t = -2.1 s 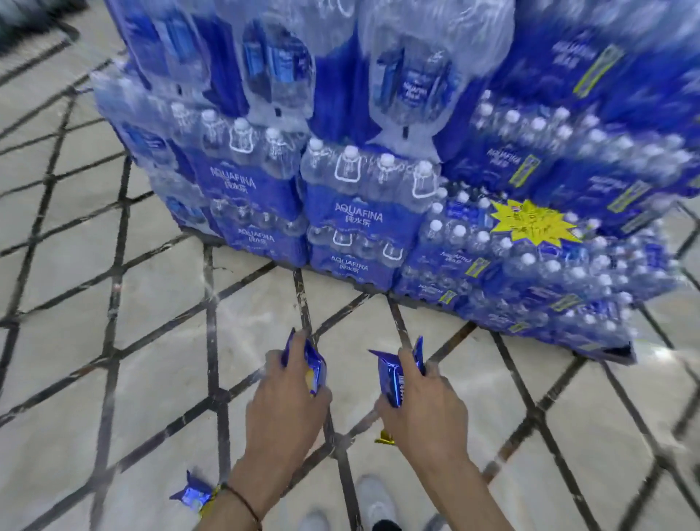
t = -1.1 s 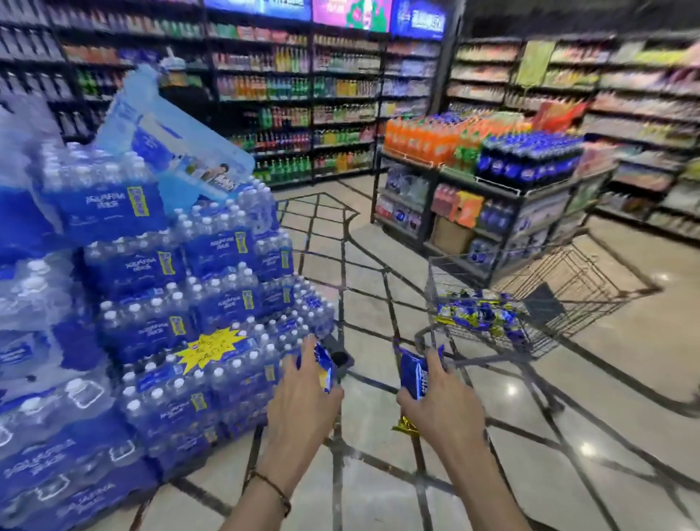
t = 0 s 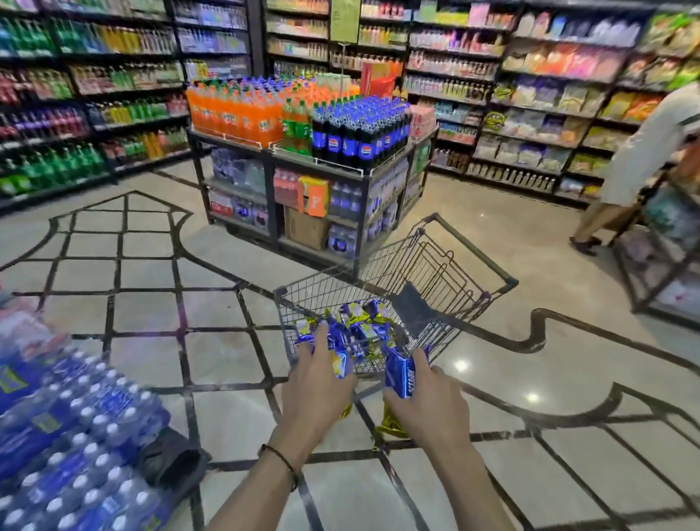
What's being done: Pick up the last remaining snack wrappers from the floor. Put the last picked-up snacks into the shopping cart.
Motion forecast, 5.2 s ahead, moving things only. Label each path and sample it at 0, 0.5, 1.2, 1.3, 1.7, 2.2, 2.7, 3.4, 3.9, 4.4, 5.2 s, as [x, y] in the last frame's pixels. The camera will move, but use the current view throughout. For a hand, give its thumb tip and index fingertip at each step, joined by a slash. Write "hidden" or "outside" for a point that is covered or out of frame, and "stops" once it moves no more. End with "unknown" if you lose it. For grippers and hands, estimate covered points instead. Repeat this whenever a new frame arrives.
blue and yellow snack packet: [338, 361] [371, 292] [349, 279] [350, 283] [351, 306] [354, 315] hidden hidden hidden hidden hidden
blue and yellow snack packet: [400, 378] [405, 297] [380, 278] [378, 282] [375, 303] [374, 311] hidden hidden hidden hidden hidden
left hand: [355, 365]/[324, 318] [384, 298]/[361, 269] [356, 284]/[337, 267] [358, 287]/[339, 272] [359, 308]/[341, 297] [361, 317]/[343, 308] [349, 297]/[340, 294] [329, 365]/[316, 368] outside outside unknown
right hand: [383, 382]/[407, 354] [396, 299]/[409, 283] [375, 280]/[385, 270] [373, 284]/[383, 273] [372, 304]/[377, 296] [370, 313]/[373, 304] [363, 289]/[359, 283] [335, 330]/[324, 325] outside outside unknown

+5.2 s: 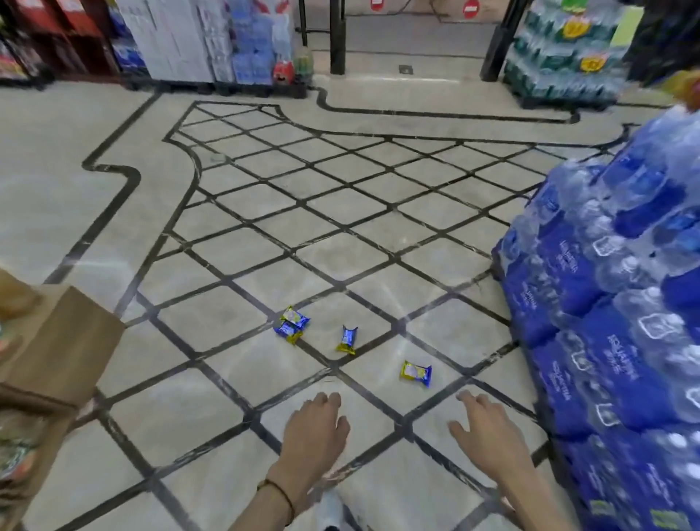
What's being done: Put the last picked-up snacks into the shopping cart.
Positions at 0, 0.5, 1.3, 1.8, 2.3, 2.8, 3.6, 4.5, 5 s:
blue and yellow snack packet: [348, 338] [348, 338] [350, 338] [352, 340] [379, 287] [442, 179] [537, 49] outside hidden
blue and yellow snack packet: [416, 373] [416, 373] [416, 373] [412, 370] [417, 303] [487, 197] [620, 73] hidden hidden
left hand: [344, 411]/[340, 402] [370, 301]/[368, 295] [358, 342]/[350, 328] [358, 343]/[353, 329] [386, 290]/[380, 272] [449, 182]/[444, 158] [543, 61]/[542, 11] outside unknown
right hand: [451, 419]/[457, 397] [444, 332]/[442, 319] [416, 385]/[411, 364] [408, 378]/[413, 362] [411, 297]/[420, 288] [481, 184]/[499, 176] [617, 35]/[667, 33] unknown

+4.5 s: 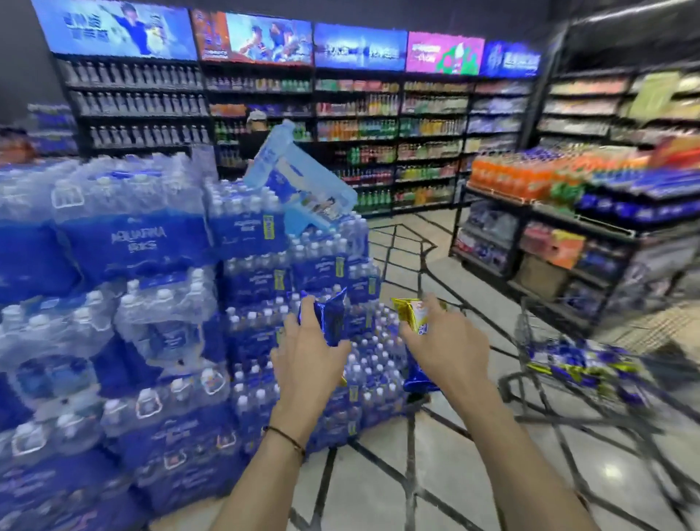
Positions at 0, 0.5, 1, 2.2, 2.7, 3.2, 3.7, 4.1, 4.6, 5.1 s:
blue and yellow snack packet: [329, 322] [547, 302] [589, 274] [609, 270] [586, 292] [571, 326] [565, 325] [573, 302] hidden hidden
blue and yellow snack packet: [417, 332] [627, 339] [640, 303] [634, 292] [619, 312] [599, 335] [590, 333] [590, 307] hidden hidden
left hand: [347, 341]/[309, 296] [551, 324]/[527, 283] [592, 292]/[578, 266] [614, 281]/[600, 270] [591, 302]/[575, 291] [574, 334]/[558, 323] [568, 331]/[556, 323] [570, 297]/[561, 296] [538, 272]/[529, 268] [491, 297]/[474, 293]
right hand: [404, 316]/[426, 297] [618, 322]/[642, 309] [629, 292]/[653, 288] [627, 285]/[641, 284] [612, 306]/[626, 308] [592, 330]/[602, 331] [584, 329]/[594, 329] [588, 304]/[590, 305] [552, 265]/[546, 261] [497, 287]/[485, 283]

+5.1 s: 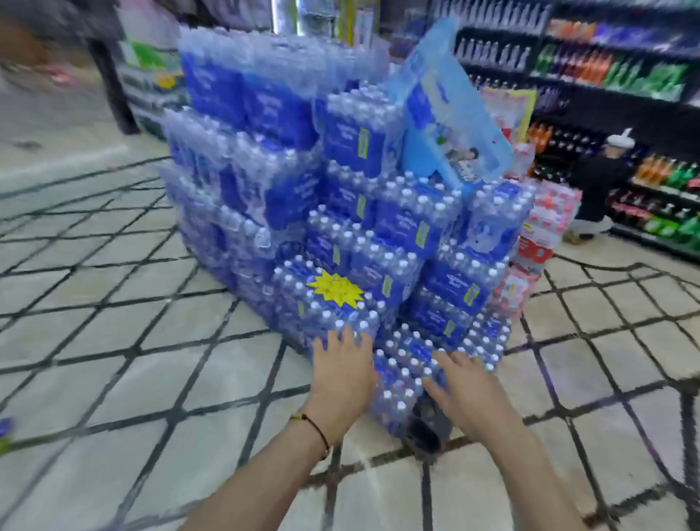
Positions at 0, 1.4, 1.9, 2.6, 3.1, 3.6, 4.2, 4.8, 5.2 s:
left hand: [372, 360]/[363, 333] outside outside outside outside outside outside outside outside
right hand: [424, 375]/[432, 357] outside outside outside outside outside outside outside outside

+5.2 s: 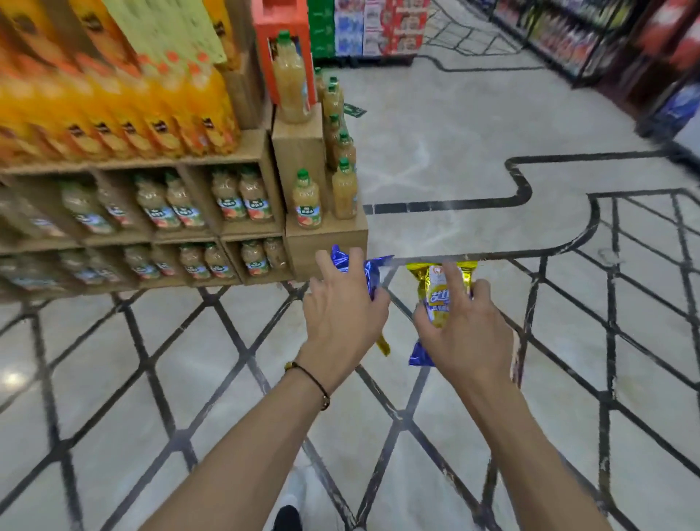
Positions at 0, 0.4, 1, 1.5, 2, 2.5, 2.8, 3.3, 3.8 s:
blue and yellow snack packet: [361, 285] [38, 309] hidden hidden hidden hidden hidden hidden hidden
blue and yellow snack packet: [440, 303] [249, 281] outside hidden hidden hidden hidden hidden outside
left hand: [377, 285]/[358, 258] [69, 302]/[30, 281] unknown
right hand: [421, 304]/[448, 262] [225, 293]/[239, 229] unknown

